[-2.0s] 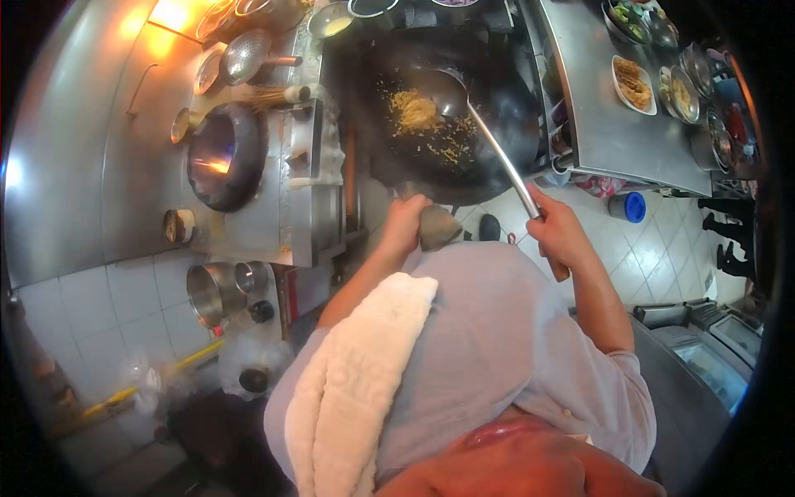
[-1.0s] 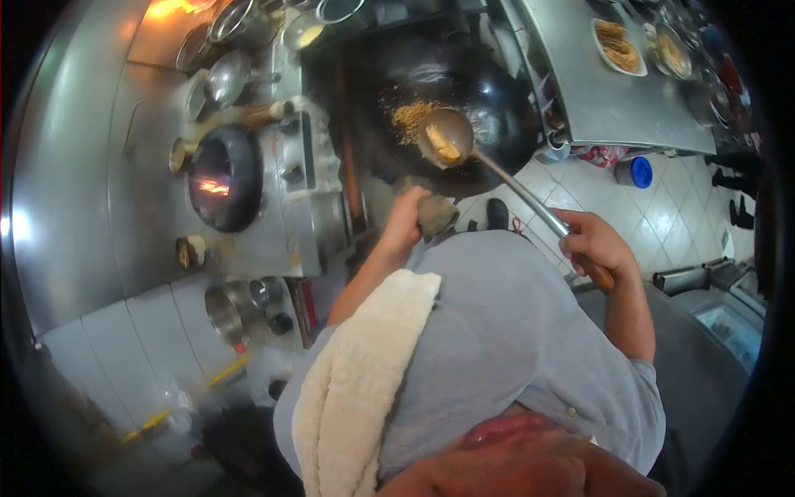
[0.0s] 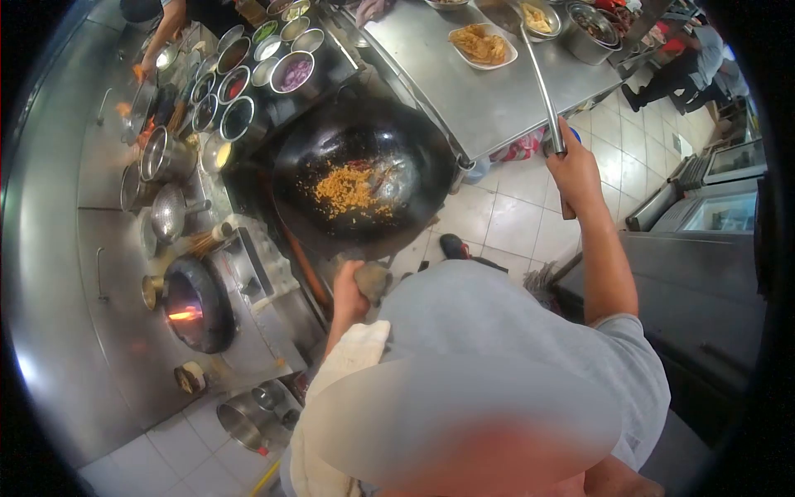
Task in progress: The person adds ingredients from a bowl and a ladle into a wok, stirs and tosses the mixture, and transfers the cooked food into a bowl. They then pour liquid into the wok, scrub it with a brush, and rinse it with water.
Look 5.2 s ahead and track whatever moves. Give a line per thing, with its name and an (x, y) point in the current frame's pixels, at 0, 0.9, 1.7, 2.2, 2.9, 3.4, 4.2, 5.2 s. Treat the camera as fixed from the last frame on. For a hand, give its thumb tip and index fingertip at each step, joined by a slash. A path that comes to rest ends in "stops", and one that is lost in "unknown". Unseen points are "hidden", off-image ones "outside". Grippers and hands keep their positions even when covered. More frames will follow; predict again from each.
large black wok: (363, 176) (326, 207) (309, 205) (316, 215) (341, 226) (343, 219) (356, 208) (374, 194)
long steel ladle with wooden grip: (538, 77) (422, 201) (351, 213) (365, 207) (406, 207) (525, 86) (542, 84) (487, 164)
gray-brown rag: (371, 280) (356, 255) (374, 290) (362, 291) (358, 279) (362, 288) (363, 286) (383, 283)
left hand: (358, 258)/(367, 257) (341, 253)/(356, 243) (352, 277)/(352, 276) (342, 280)/(352, 275) (344, 267)/(357, 265) (351, 273)/(360, 272) (357, 274)/(368, 271) (366, 262)/(377, 262)
right hand: (560, 153)/(562, 114) (492, 267)/(479, 235) (396, 256)/(385, 233) (422, 255)/(408, 227) (465, 257)/(446, 229) (540, 166)/(546, 126) (558, 168)/(563, 131) (542, 257)/(537, 214)

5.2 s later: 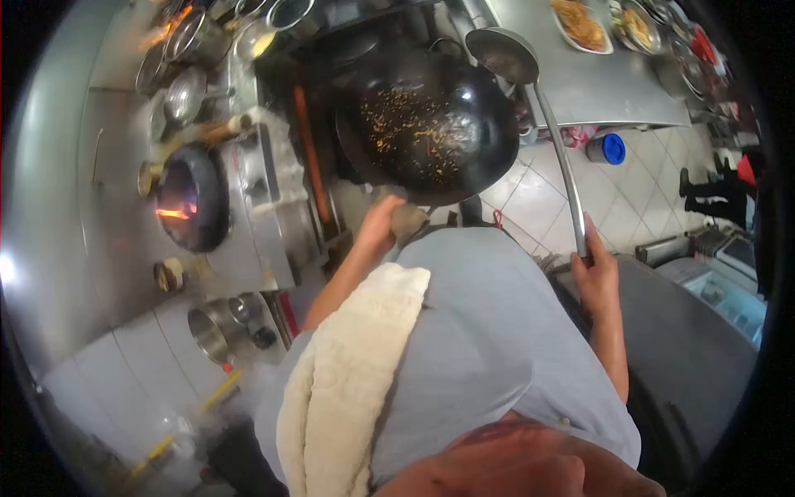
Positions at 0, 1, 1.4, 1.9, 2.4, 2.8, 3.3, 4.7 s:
large black wok: (427, 127) (386, 155) (381, 148) (339, 132) (190, 196) (190, 201) (180, 196) (179, 199)
long steel ladle with wooden grip: (556, 143) (563, 115) (625, 89) (465, 41) (136, 156) (137, 165) (148, 106) (153, 104)
gray-brown rag: (407, 221) (384, 228) (387, 226) (365, 257) (227, 204) (205, 192) (202, 192) (220, 196)
left hand: (396, 195)/(408, 198) (380, 210)/(389, 210) (381, 205)/(391, 207) (344, 253)/(350, 247) (209, 212)/(214, 203) (192, 202)/(195, 196) (182, 199)/(198, 194) (212, 216)/(216, 205)
right hand: (576, 255)/(587, 212) (573, 213)/(582, 170) (617, 170)/(636, 136) (551, 150)/(535, 110) (164, 149)/(168, 142) (154, 154)/(153, 150) (164, 103)/(160, 98) (149, 98)/(150, 97)

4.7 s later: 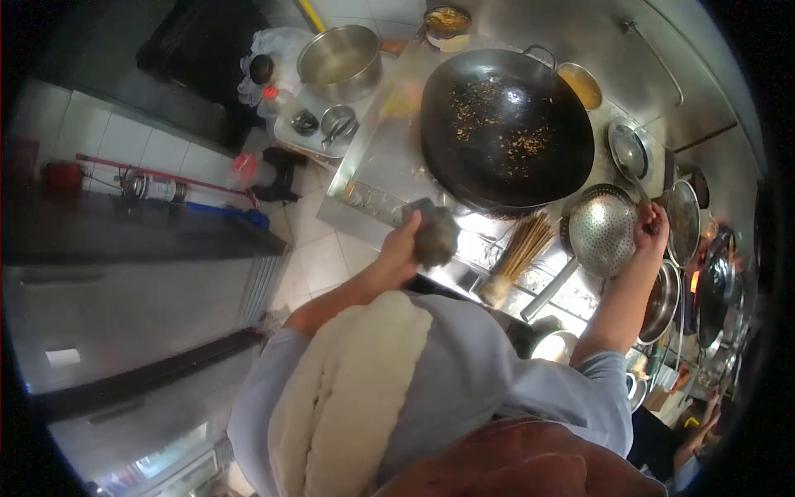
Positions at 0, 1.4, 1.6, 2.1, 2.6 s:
long steel ladle with wooden grip: (643, 194) (636, 181) (641, 190) (647, 244) (582, 232)
gray-brown rag: (432, 234) (413, 245) (414, 242) (468, 212) (380, 236)
left hand: (417, 209)/(433, 212) (413, 226)/(416, 224) (403, 217)/(416, 223) (466, 178)/(471, 184) (384, 219)/(390, 214)
right hand: (654, 199)/(653, 201) (622, 190)/(623, 196) (647, 191)/(648, 196) (649, 300)/(648, 291) (548, 331)/(575, 295)

